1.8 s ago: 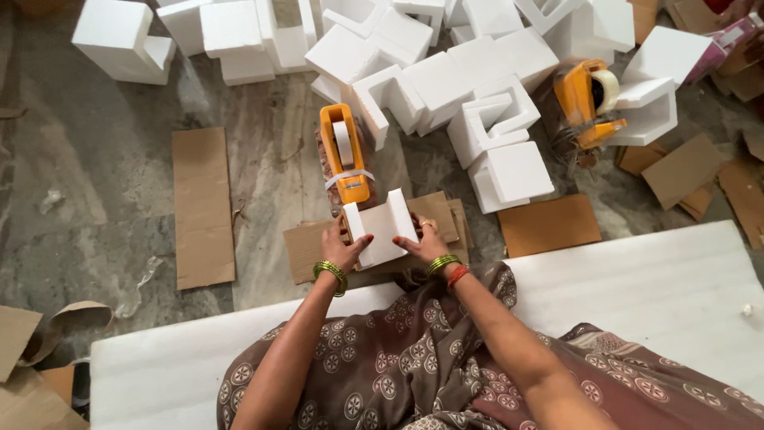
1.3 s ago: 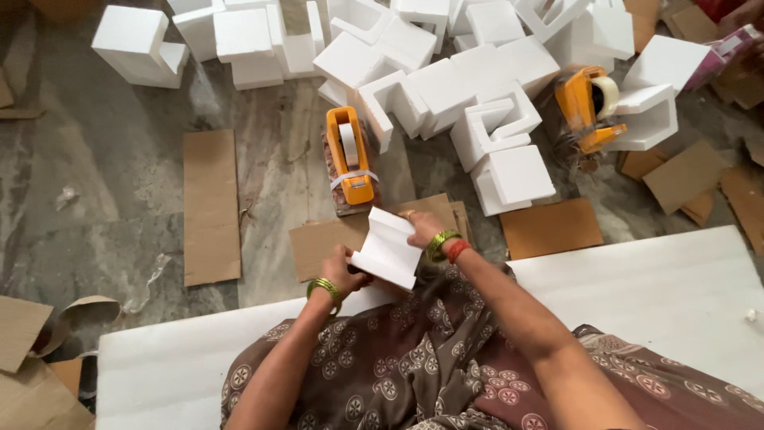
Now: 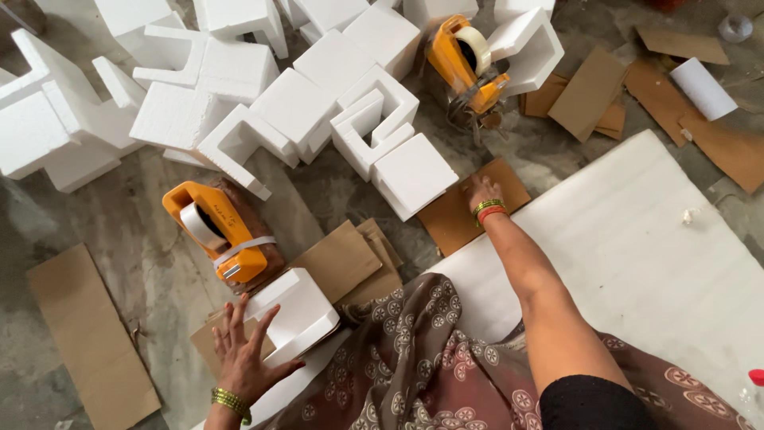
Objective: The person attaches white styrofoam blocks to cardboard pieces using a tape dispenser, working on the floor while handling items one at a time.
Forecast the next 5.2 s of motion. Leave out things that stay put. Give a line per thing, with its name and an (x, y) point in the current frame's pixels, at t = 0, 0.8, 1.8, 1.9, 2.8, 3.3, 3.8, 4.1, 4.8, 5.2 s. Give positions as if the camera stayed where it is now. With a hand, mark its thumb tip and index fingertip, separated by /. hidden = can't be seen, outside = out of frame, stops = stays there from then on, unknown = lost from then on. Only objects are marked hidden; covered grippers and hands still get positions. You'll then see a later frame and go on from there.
white U-shaped styrofoam block: (294, 314) (294, 314) (284, 332) (281, 336) (290, 332) (320, 349) (313, 309) (316, 311) (317, 308) (307, 318)
orange-brown creased cardboard piece: (470, 208) (474, 204) (293, 317) (304, 314) (309, 329) (300, 323) (297, 324) (300, 326) (299, 328) (280, 346)
left hand: (303, 366)/(277, 304) (306, 367)/(280, 305) (314, 352)/(266, 300) (313, 349)/(254, 301) (297, 323)/(271, 311) (279, 320)/(260, 308) (275, 312)/(264, 313) (277, 314)/(259, 298) (279, 317)/(274, 292) (275, 321)/(274, 294)
right hand: (467, 189)/(468, 181) (467, 183)/(466, 180) (315, 290)/(319, 274) (325, 286)/(329, 274) (339, 307)/(341, 301) (336, 279)/(330, 280) (325, 291)/(337, 276) (329, 287)/(335, 271) (344, 286)/(342, 277) (325, 302)/(318, 285)

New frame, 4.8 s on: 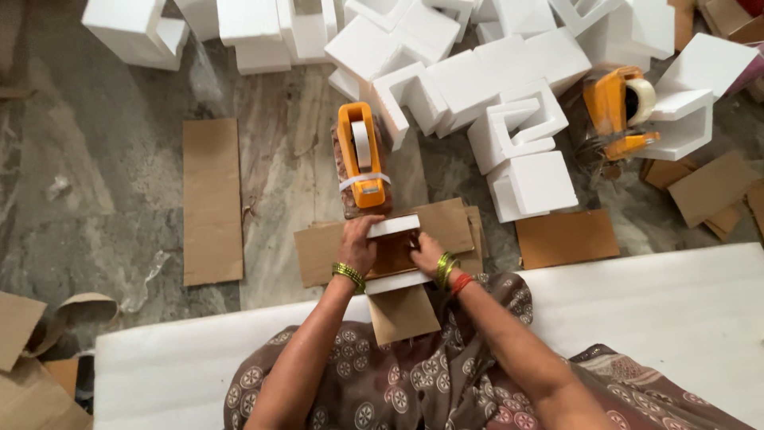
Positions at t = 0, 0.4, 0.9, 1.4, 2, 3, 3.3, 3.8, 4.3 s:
white U-shaped styrofoam block: (394, 253) (394, 253) (389, 251) (393, 248) (391, 252) (377, 251) stops
orange-brown creased cardboard piece: (393, 254) (392, 253) (393, 251) (394, 249) (391, 252) (376, 252) stops
left hand: (370, 241)/(380, 217) (367, 242)/(381, 218) (370, 240)/(377, 218) (374, 237)/(365, 218) (375, 239)/(362, 220) (365, 233)/(368, 214) (361, 232)/(373, 211) (360, 234)/(373, 212) (355, 234)/(369, 212)
right hand: (415, 250)/(416, 241) (413, 248)/(412, 231) (406, 279)/(400, 261) (413, 241)/(406, 220) (416, 212)/(404, 216) (372, 186)/(380, 188) (403, 242)/(402, 244) (393, 243)/(399, 233) (403, 217)/(405, 206)

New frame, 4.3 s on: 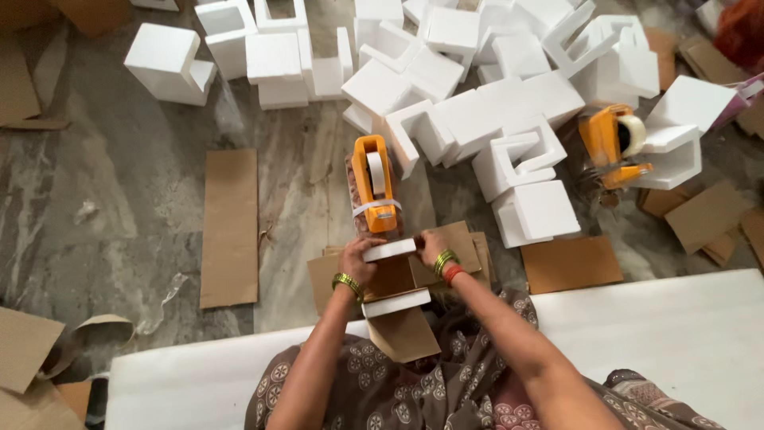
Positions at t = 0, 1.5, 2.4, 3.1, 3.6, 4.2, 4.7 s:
white U-shaped styrofoam block: (393, 276) (404, 286) (414, 271) (412, 271) (411, 272) (410, 281) (408, 284)
orange-brown creased cardboard piece: (392, 277) (404, 286) (403, 273) (399, 270) (400, 277) (408, 280) (408, 283)
tan cardboard backing strip: (403, 334) (419, 347) (423, 337) (426, 335) (428, 334) (427, 344) (427, 344)
left hand: (369, 262)/(383, 241) (387, 268)/(388, 248) (393, 261)/(397, 238) (390, 264)/(394, 241) (395, 264)/(397, 240) (387, 268)/(386, 250) (389, 271)/(384, 253)
right hand: (413, 246)/(415, 236) (362, 207)/(370, 205) (404, 276)/(400, 279) (397, 281)/(398, 284) (402, 275)/(403, 262) (392, 223)/(396, 225) (378, 228)/(385, 235)

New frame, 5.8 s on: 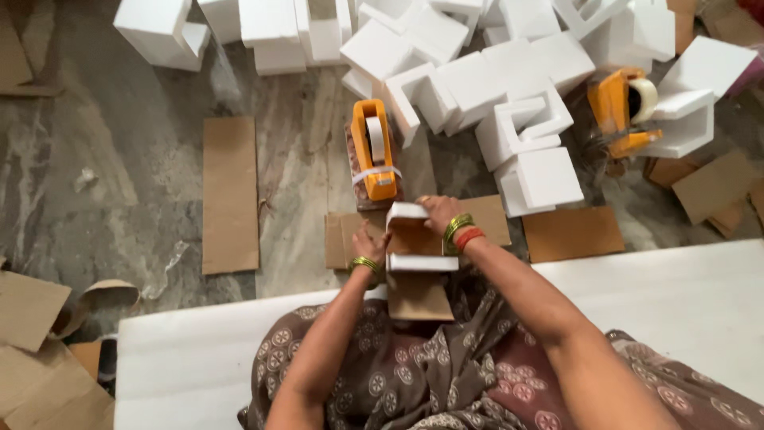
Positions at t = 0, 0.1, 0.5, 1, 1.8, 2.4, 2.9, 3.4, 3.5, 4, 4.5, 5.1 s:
white U-shaped styrofoam block: (418, 239) (419, 234) (415, 231) (416, 226) (393, 239) (390, 241) (392, 237) (393, 237) (394, 239) stops
orange-brown creased cardboard piece: (414, 239) (415, 234) (413, 228) (414, 230) (393, 239) (390, 241) (391, 238) (390, 239) (392, 239) (392, 240) stops
left hand: (386, 248)/(379, 222) (387, 253)/(379, 235) (380, 223)/(375, 234) (396, 245)/(378, 206) (369, 223)/(383, 201) (371, 225)/(381, 204) (371, 221)/(383, 200) (372, 223)/(384, 199) (371, 223)/(386, 202) (368, 224)/(383, 203) (369, 229)/(382, 208) (369, 227)/(370, 208)
right hand: (424, 226)/(417, 206) (427, 220)/(425, 201) (428, 216)/(430, 194) (430, 228)/(450, 235) (405, 217)/(396, 198) (378, 165)/(389, 175) (410, 206)/(409, 211) (405, 238)/(406, 240) (403, 236)/(407, 235) (402, 219)/(405, 219) (380, 188)/(387, 197) (397, 208)/(397, 207)

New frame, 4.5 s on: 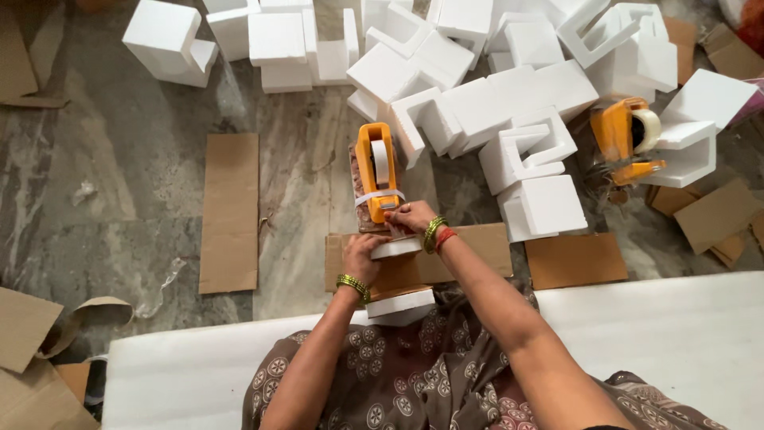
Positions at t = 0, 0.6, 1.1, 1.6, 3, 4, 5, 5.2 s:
white U-shaped styrofoam block: (398, 276) (402, 273) (416, 268) (420, 261) (419, 272) (415, 276) (410, 263) (406, 264)
orange-brown creased cardboard piece: (396, 275) (401, 274) (415, 269) (410, 260) (416, 272) (411, 274) (410, 271) (407, 270)
left hand: (374, 260)/(388, 239) (374, 258)/(376, 239) (397, 253)/(392, 232) (392, 248)/(399, 229) (398, 260)/(395, 243) (386, 264)/(386, 237) (388, 254)/(386, 232) (385, 250)/(387, 229)
right hand: (386, 216)/(392, 225) (403, 235)/(403, 233) (383, 195)/(392, 198) (414, 262)/(413, 267) (389, 214)/(393, 221) (399, 237)/(404, 219) (403, 199)/(406, 195) (380, 189)/(391, 195)

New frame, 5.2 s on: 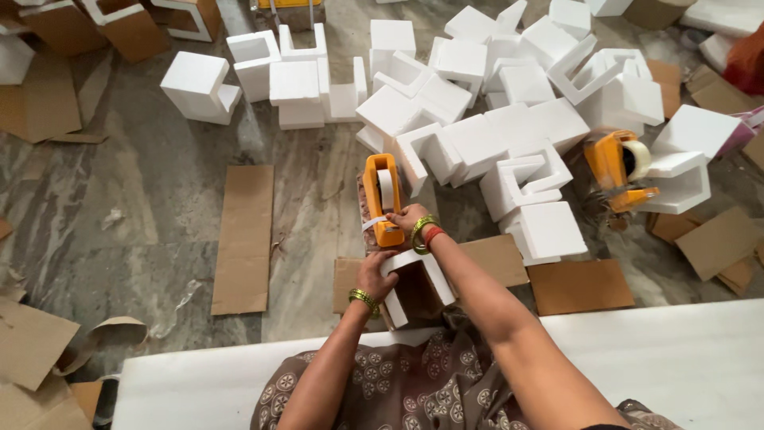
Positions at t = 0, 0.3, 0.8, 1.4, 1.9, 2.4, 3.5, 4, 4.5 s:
left hand: (393, 274)/(395, 253) (394, 269)/(395, 250) (395, 272)/(396, 254) (392, 272)/(394, 254) (394, 277)/(389, 260) (395, 279)/(389, 262) (400, 282)/(393, 267) (310, 262)/(305, 261) (380, 271)/(380, 262)
right hand: (388, 217)/(398, 222) (406, 236)/(406, 241) (415, 301)/(421, 289) (399, 278)/(404, 273) (415, 236)/(417, 234) (392, 234)/(401, 238) (418, 282)/(405, 262) (327, 95)/(327, 85) (402, 265)/(404, 267)

